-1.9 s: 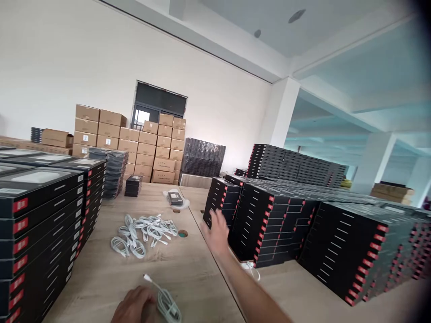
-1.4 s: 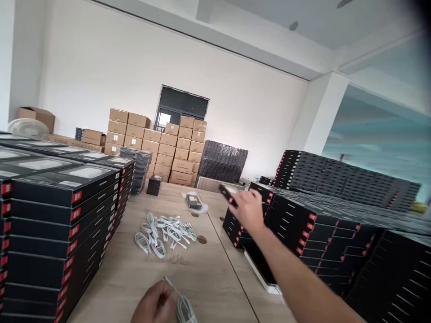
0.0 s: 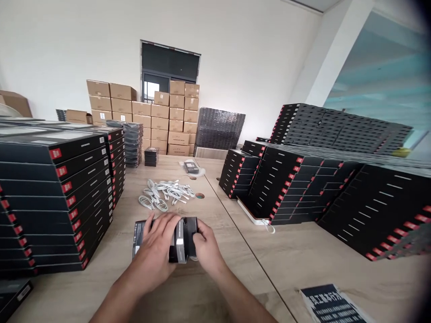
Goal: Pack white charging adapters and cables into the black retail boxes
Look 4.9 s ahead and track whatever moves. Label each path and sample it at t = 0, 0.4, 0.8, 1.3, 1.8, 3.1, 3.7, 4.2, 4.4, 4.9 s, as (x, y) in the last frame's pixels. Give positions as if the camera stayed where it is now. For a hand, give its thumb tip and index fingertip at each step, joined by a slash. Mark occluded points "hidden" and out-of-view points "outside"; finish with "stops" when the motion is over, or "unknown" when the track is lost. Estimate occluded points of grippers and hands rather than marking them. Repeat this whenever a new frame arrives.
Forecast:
coiled white cable: (191, 245) (191, 245) (191, 245) (191, 245) (192, 230) (172, 231) (167, 240) (172, 244) (175, 247) (179, 256)
black retail box: (168, 240) (156, 236) (158, 233) (115, 252) stops
clear tray with white adapter: hidden hidden (196, 216) (180, 245) (149, 210) (163, 220) (159, 227) (167, 229) (170, 231) (175, 238)
left hand: (166, 254)/(183, 219) (165, 240)/(173, 208) (164, 238)/(168, 210) (175, 231)/(177, 232) (154, 211)/(148, 209) (173, 224)/(165, 214) (164, 221)/(156, 200) (171, 226)/(165, 204) (175, 227)/(168, 205) (182, 231)/(178, 215)
right hand: (194, 239)/(184, 229) (186, 229)/(178, 226) (211, 209)/(215, 213) (195, 214)/(190, 220) (190, 221)/(192, 224) (176, 230)/(173, 218) (187, 223)/(186, 216) (186, 221)/(186, 220) (187, 221)/(188, 217) (187, 224)/(179, 221)

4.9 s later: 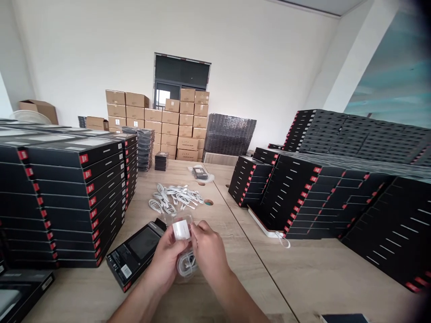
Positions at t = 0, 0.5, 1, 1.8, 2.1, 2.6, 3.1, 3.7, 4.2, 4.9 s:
coiled white cable: (187, 263) (175, 259) (177, 259) (179, 273) (186, 275) (191, 243) (185, 227) hidden hidden (209, 252)
black retail box: (135, 254) (135, 254) (135, 254) (135, 254) (135, 254) (142, 264) (153, 246) (175, 248) (195, 250) (198, 249)
clear tray with white adapter: (184, 244) (174, 242) (174, 243) (180, 254) (186, 255) (196, 232) (196, 219) (205, 232) (190, 247) (195, 249)
left hand: (191, 237)/(187, 221) (177, 234)/(176, 220) (174, 237)/(173, 215) (177, 247)/(182, 227) (173, 231)/(172, 216) (164, 259)/(166, 233) (172, 247)/(176, 210) (183, 263)/(190, 217) (193, 249)/(175, 205) (182, 235)/(184, 231)
right hand: (195, 231)/(187, 227) (190, 236)/(180, 221) (190, 240)/(179, 222) (205, 223)/(200, 210) (200, 227)/(197, 220) (214, 222)/(214, 216) (214, 222)/(216, 208) (203, 243)/(199, 229) (216, 219)/(204, 214) (213, 231)/(218, 238)

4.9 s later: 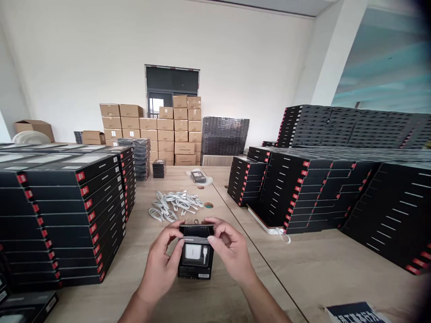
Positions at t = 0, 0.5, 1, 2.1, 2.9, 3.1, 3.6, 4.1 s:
black retail box: (196, 252) (196, 255) (196, 254) (13, 314) (9, 312) stops
clear tray with white adapter: (194, 253) (194, 255) (194, 255) (12, 307) (0, 316) stops
coiled white cable: hidden hidden hidden hidden hidden hidden (172, 215) (179, 238)
left hand: (181, 240)/(182, 236) (182, 238)/(188, 234) (180, 239)/(187, 236) outside/(15, 297) (123, 309)/(126, 287) (183, 245)/(186, 245) (173, 230)/(173, 234) (184, 231)/(189, 233)
right hand: (210, 233)/(216, 240) (208, 235)/(204, 233) (210, 235)/(204, 232) (196, 234)/(191, 238) (195, 240)/(191, 245) (199, 241)/(198, 248) (173, 220)/(171, 218) (188, 238)/(186, 240)

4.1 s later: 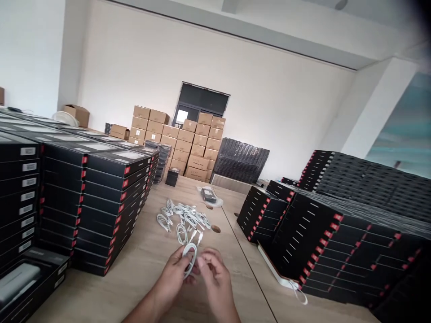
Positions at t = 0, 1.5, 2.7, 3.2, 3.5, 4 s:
coiled white cable: (189, 257) (206, 264) (204, 279) (209, 291) (208, 284) (206, 270)
left hand: (197, 253)/(199, 256) (204, 270)/(200, 271) (198, 292)/(192, 295) (196, 283)/(190, 297) (196, 277)/(197, 290) (202, 262)/(203, 273)
right hand: (201, 261)/(197, 263) (215, 251)/(210, 253) (209, 265)/(203, 271) (215, 280)/(211, 280) (208, 276)/(208, 278) (208, 270)/(201, 266)

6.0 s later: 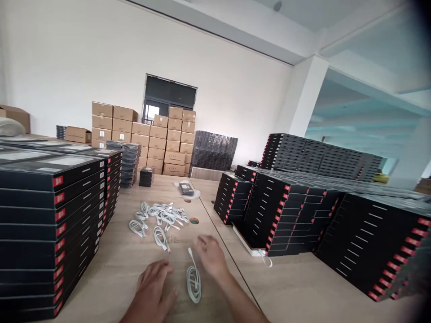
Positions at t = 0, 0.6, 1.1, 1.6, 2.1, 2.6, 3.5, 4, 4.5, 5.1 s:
coiled white cable: (193, 282) (193, 282) (193, 282) (193, 282) (193, 282) (193, 282) (193, 282) (184, 283) (173, 266) (179, 273)
black retail box: (236, 177) (215, 175) (123, 273) (123, 253) (154, 279) (138, 273) (98, 300) stops
clear tray with white adapter: hidden hidden (145, 249) hidden hidden hidden (165, 289) (144, 242) (159, 248) (163, 251)
left hand: (174, 287)/(174, 272) (172, 273)/(169, 254) (139, 246)/(144, 239) (149, 257)/(140, 224) (150, 295)/(172, 248) (150, 274)/(162, 237) (163, 258)/(165, 261) (144, 239)/(144, 238) (165, 255)/(160, 244) (170, 256)/(166, 246)
right hand: (196, 236)/(197, 237) (220, 186)/(219, 181) (156, 273)/(163, 242) (159, 262)/(160, 239) (184, 266)/(176, 257) (174, 254)/(166, 255) (187, 241)/(184, 248) (183, 258)/(184, 261) (170, 257)/(171, 251) (194, 237)/(183, 252)

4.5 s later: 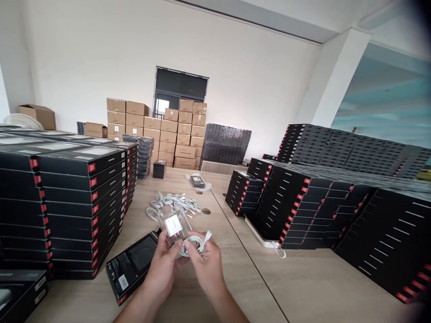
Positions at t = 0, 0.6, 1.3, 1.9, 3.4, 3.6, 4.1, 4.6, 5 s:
coiled white cable: (193, 245) (198, 251) (186, 246) (182, 249) (180, 258) (183, 260) (183, 266) (176, 270) (169, 268)
clear tray with white adapter: (176, 231) (180, 234) (175, 231) (174, 231) (173, 240) (176, 242) (177, 248) (174, 250) (170, 249)
left hand: (183, 238)/(177, 229) (187, 239)/(182, 231) (182, 238)/(176, 229) (183, 238)/(176, 227) (180, 242)/(177, 223) (183, 244)/(178, 219) (185, 246)/(181, 224) (182, 248)/(182, 232) (173, 249)/(175, 230)
right hand: (187, 240)/(187, 236) (209, 224)/(198, 237) (193, 234)/(187, 219) (188, 241)/(187, 232) (186, 236)/(192, 236) (188, 235)/(186, 235) (188, 237)/(184, 231) (187, 244)/(179, 230) (183, 254)/(179, 230)

